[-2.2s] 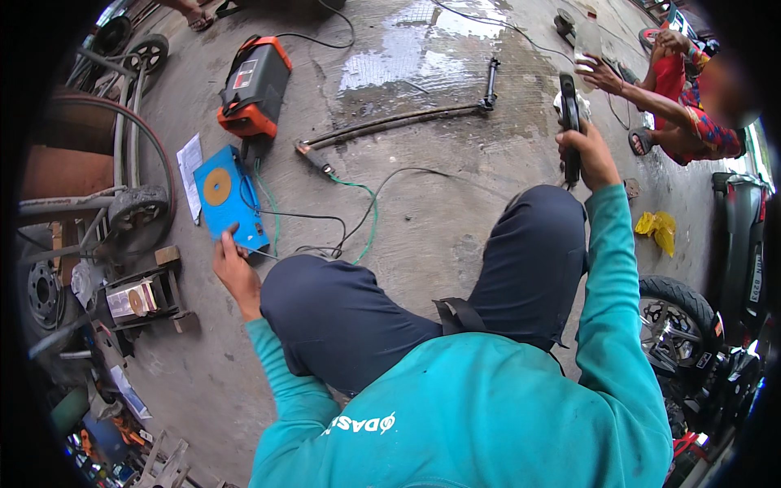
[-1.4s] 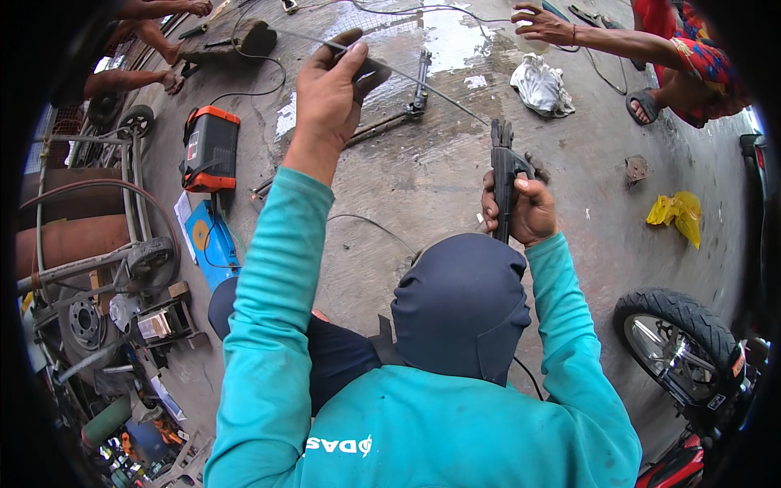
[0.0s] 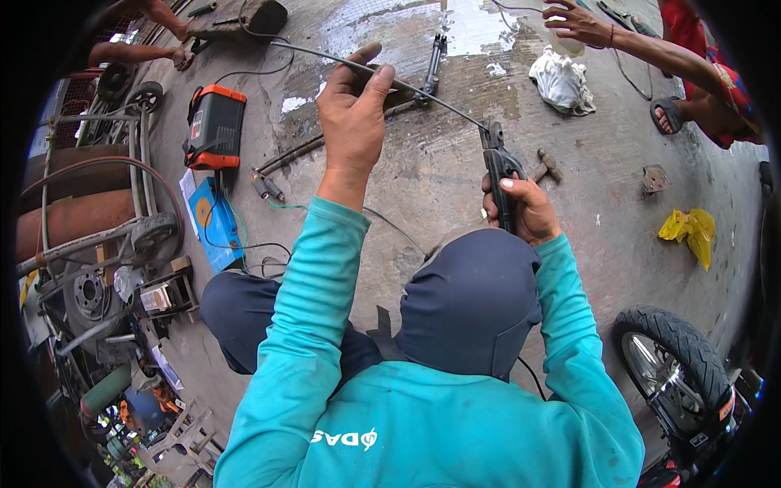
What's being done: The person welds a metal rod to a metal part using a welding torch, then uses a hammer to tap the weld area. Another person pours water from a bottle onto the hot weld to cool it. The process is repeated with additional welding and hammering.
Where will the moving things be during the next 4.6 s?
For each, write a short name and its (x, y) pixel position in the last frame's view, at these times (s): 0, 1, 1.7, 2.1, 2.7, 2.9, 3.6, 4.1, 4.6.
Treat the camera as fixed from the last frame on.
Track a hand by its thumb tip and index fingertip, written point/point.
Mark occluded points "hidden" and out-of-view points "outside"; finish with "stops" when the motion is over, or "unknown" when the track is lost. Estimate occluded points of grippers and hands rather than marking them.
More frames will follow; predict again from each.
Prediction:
black electrode holder: (499, 174) (562, 185) (539, 183) (546, 181) (537, 164) (522, 159) (515, 152) stops
thin welding electrode: (384, 77) (483, 73) (482, 91) (482, 102) (465, 102) (451, 102) stops
long metal rod with end fitting: (315, 143) (347, 127) (325, 122) (329, 125) (325, 123) (318, 123) stops
left hand: (389, 69)/(382, 51) (305, 144)/(314, 150) (265, 138)/(278, 129) (252, 149)/(272, 141) (247, 136)/(266, 138) (250, 130)/(270, 133) stops
right hand: (505, 182)/(486, 186) (593, 188)/(542, 181) (542, 183)/(532, 177) (539, 203)/(547, 184) (537, 197)/(550, 167) (529, 189)/(539, 154) (523, 183)/(533, 147) stops

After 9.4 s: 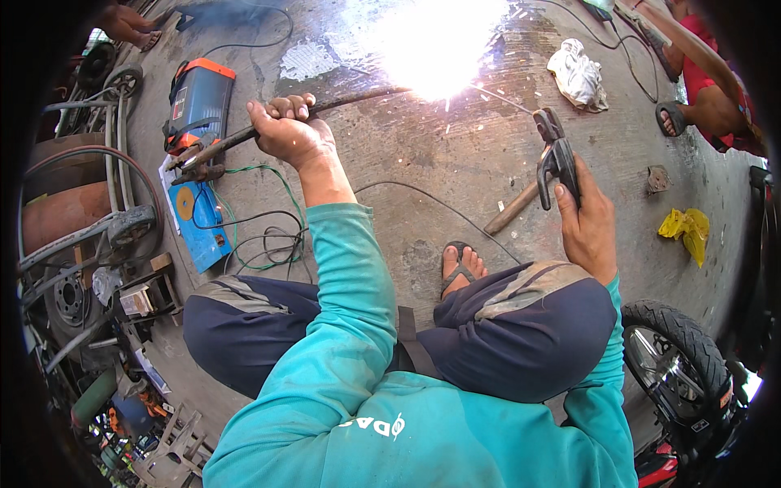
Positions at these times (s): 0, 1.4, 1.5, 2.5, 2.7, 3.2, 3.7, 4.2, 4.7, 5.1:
left hand: (250, 107)/(272, 118) (246, 121)/(269, 125) (245, 121)/(268, 125) (249, 113)/(268, 121) (250, 113)/(269, 121) (246, 114)/(268, 120) (246, 115)/(269, 121) (244, 119)/(266, 120) (238, 130)/(264, 120) (239, 130)/(261, 120)

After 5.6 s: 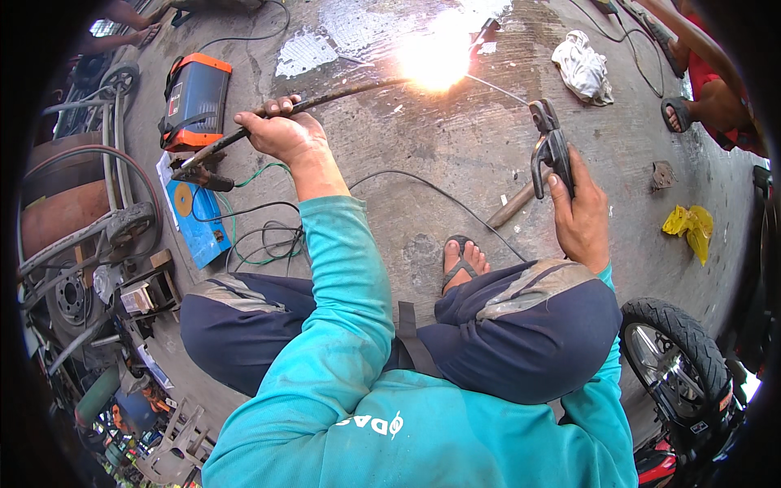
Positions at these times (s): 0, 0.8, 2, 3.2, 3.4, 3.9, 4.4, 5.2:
black electrode holder: (552, 148) (549, 146) (549, 146) (544, 139) stops
right hand: (558, 177)/(568, 146) (555, 174)/(566, 145) (554, 175)/(564, 144) (548, 169)/(560, 141) (547, 167)/(559, 141) stops

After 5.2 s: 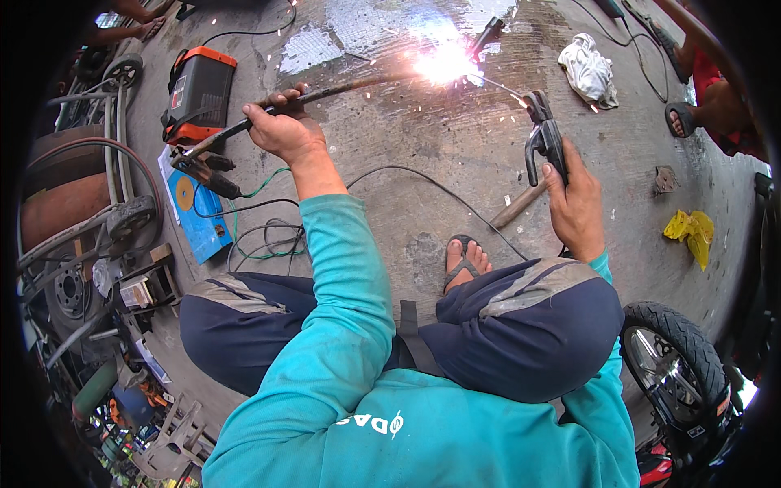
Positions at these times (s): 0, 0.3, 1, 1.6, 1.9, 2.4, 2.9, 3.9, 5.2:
black electrode holder: (547, 137) (545, 136) (548, 136) (544, 133) (541, 132) (541, 134) (540, 134) (543, 134) (609, 233)
thin welding electrode: (497, 84) (496, 85) (496, 81) (490, 80) (491, 82) (492, 83) (491, 83) (500, 86) (595, 149)
long metal rod with end fitting: (332, 90) (331, 91) (333, 88) (330, 89) (327, 90) (328, 91) (328, 93) (331, 90) (347, 105)
left hand: (242, 111)/(265, 105) (241, 111)/(265, 104) (243, 108)/(267, 100) (241, 110)/(265, 101) (240, 111)/(266, 102) (240, 112)/(264, 101) (239, 116)/(265, 101) (240, 113)/(270, 100) (260, 140)/(277, 127)
right hand: (549, 165)/(560, 139) (548, 164)/(560, 138) (552, 167)/(563, 137) (551, 164)/(560, 135) (548, 163)/(556, 133) (546, 164)/(556, 134) (545, 163)/(553, 134) (546, 163)/(556, 134) (615, 249)/(597, 237)

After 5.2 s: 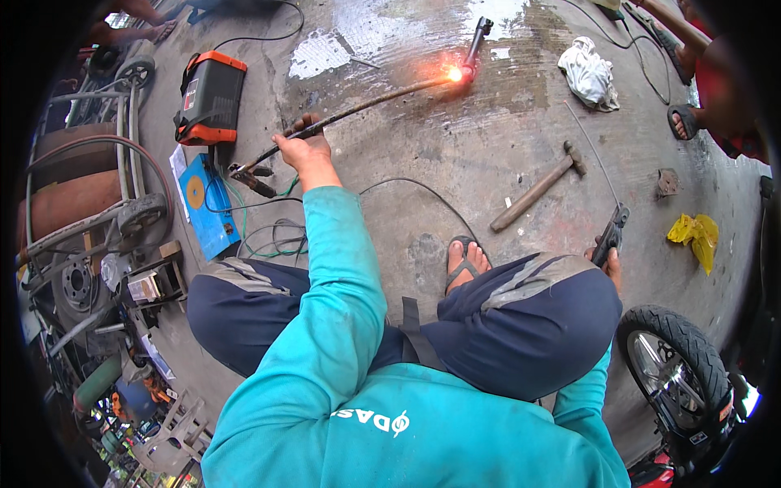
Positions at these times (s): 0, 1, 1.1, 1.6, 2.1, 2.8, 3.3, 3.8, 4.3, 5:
black electrode holder: (610, 235) (599, 285) (597, 283) (588, 293) (595, 278) hidden hidden (572, 253) hidden hidden
thin welding electrode: (594, 151) hidden hidden hidden (617, 242) hidden hidden hidden hidden hidden
long metal rod with end fitting: (354, 110) (400, 84) (399, 89) (416, 97) (426, 90) (411, 103) stops
left hand: (270, 142)/(286, 130) (328, 97)/(344, 94) (334, 101)/(349, 99) (361, 115)/(373, 121) (425, 86)/(418, 103) (208, 78)/(209, 85) (219, 55)/(199, 50) (229, 56)/(213, 58) (228, 53)/(212, 57) (288, 29)/(278, 10)
right hand: (615, 251)/(598, 239) (595, 287)/(580, 282) (595, 288)/(579, 282) (602, 291)/(582, 288) (607, 288)/(588, 278) (572, 314)/(565, 322) (558, 170)/(569, 130) (417, 265)/(428, 218) (394, 262)/(398, 203) (288, 228)/(297, 210)

